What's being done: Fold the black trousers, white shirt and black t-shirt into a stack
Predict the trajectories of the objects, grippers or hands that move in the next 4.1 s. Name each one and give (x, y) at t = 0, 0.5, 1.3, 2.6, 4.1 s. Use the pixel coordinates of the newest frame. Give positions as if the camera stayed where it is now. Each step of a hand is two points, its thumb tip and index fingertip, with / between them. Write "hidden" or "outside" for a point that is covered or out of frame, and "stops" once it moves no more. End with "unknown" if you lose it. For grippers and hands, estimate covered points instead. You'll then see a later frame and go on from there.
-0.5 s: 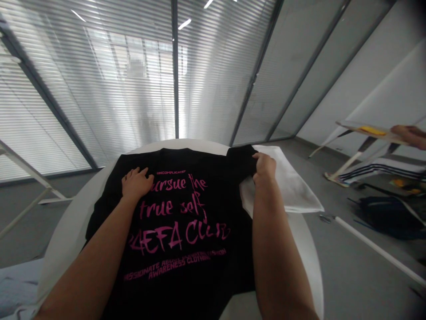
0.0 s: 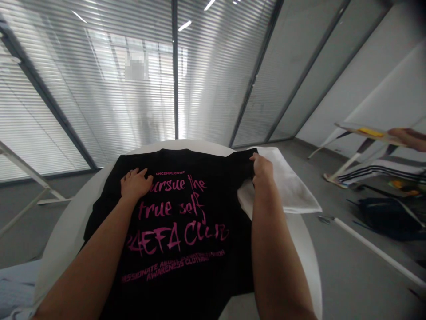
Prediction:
black t-shirt with pink print: (177, 222) (177, 221) (174, 221) (174, 221) (166, 225)
left hand: (150, 175)/(146, 169) (150, 175)/(147, 169) (151, 175)/(147, 169) (164, 164)/(167, 157) (172, 178)/(174, 161)

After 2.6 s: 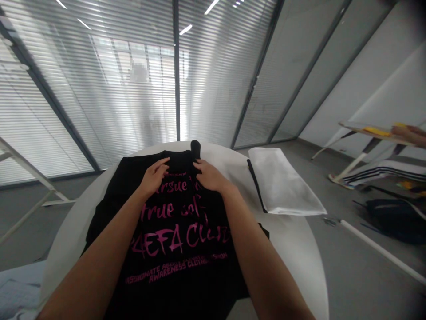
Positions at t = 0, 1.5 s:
black t-shirt with pink print: (176, 222) (168, 227)
left hand: (165, 166)/(168, 159) (174, 180)/(175, 163)

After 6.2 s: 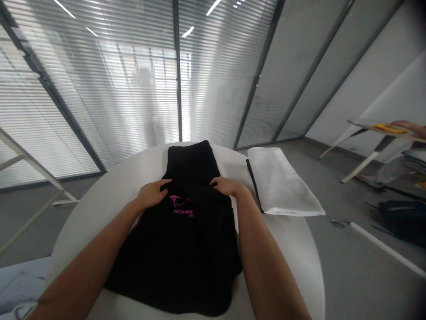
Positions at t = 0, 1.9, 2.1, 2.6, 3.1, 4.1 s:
black t-shirt with pink print: (184, 219) (186, 198) (185, 199) (187, 198) (186, 202) (187, 203)
left hand: (167, 189)/(171, 179) (173, 193)/(175, 186) (172, 193)/(174, 187) (168, 205)/(173, 199) (168, 212)/(173, 203) (159, 221)/(167, 205)
right hand: (214, 190)/(208, 188) (201, 197)/(207, 176) (202, 201)/(210, 181) (204, 206)/(205, 192) (198, 220)/(199, 207) (213, 217)/(220, 204)

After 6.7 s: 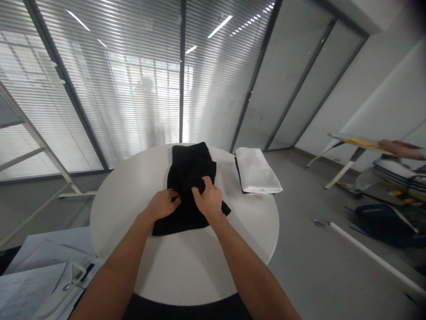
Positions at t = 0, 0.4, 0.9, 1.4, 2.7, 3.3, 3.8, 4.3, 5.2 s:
black t-shirt with pink print: (190, 189) (190, 190) (188, 191) (191, 192) (194, 190) (193, 196) (191, 208) stops
left hand: (180, 199)/(181, 203) (178, 189)/(176, 198) (174, 184)/(169, 175) (183, 199)/(187, 192) (173, 185)/(173, 180) (167, 226)/(175, 205) (157, 237)/(166, 222) (170, 194)/(170, 192) (174, 172)/(170, 164)
right hand: (197, 186)/(200, 181) (180, 209)/(177, 198) (201, 207)/(195, 198) (218, 180)/(216, 175) (226, 206)/(219, 195) (213, 206)/(210, 201) (219, 208)/(219, 206) (217, 217)/(210, 200) (213, 176)/(215, 172)

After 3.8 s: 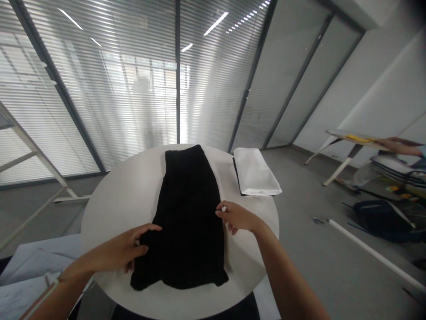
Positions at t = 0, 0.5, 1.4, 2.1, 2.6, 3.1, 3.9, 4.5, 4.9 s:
black t-shirt with pink print: (187, 215) (186, 216) (187, 215) (186, 214) (186, 213) (183, 199) (182, 185) (183, 176) (183, 178)
left hand: (150, 249)/(161, 230) (165, 200)/(165, 198) (170, 175)/(165, 167) (173, 175)/(175, 166) (173, 184)/(172, 174) (170, 176)/(167, 167) (165, 184)/(165, 169) (164, 174)/(165, 163) (160, 182)/(165, 178)
right hand: (217, 214)/(216, 211) (214, 223)/(207, 204) (211, 179)/(212, 174) (208, 179)/(207, 173) (209, 186)/(210, 176) unknown

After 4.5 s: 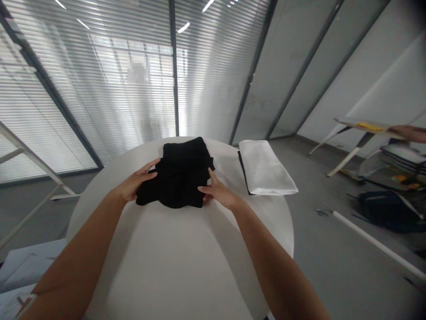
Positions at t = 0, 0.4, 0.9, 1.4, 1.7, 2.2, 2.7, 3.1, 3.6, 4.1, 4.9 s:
black t-shirt with pink print: (182, 176) (182, 179) (182, 183) (182, 179) (182, 181) (181, 190) (184, 210) (184, 216) (183, 217) (182, 223) (184, 226)
left hand: (159, 175)/(160, 161) (155, 185)/(162, 179) (154, 198)/(165, 185) (160, 180)/(165, 173) (158, 184)/(164, 175) (149, 203)/(161, 182) (149, 202)/(158, 202) (164, 190)/(159, 191) (167, 187)/(156, 198) (169, 187)/(155, 197) (168, 172)/(160, 177)
right hand: (199, 189)/(209, 169) (207, 185)/(203, 180) (207, 210)/(200, 191) (202, 204)/(191, 187) (215, 210)/(201, 198) (205, 197)/(210, 190) (214, 199)/(210, 196) (213, 195)/(216, 181) (214, 189)/(217, 178) (215, 189)/(217, 180) (211, 171)/(215, 171)

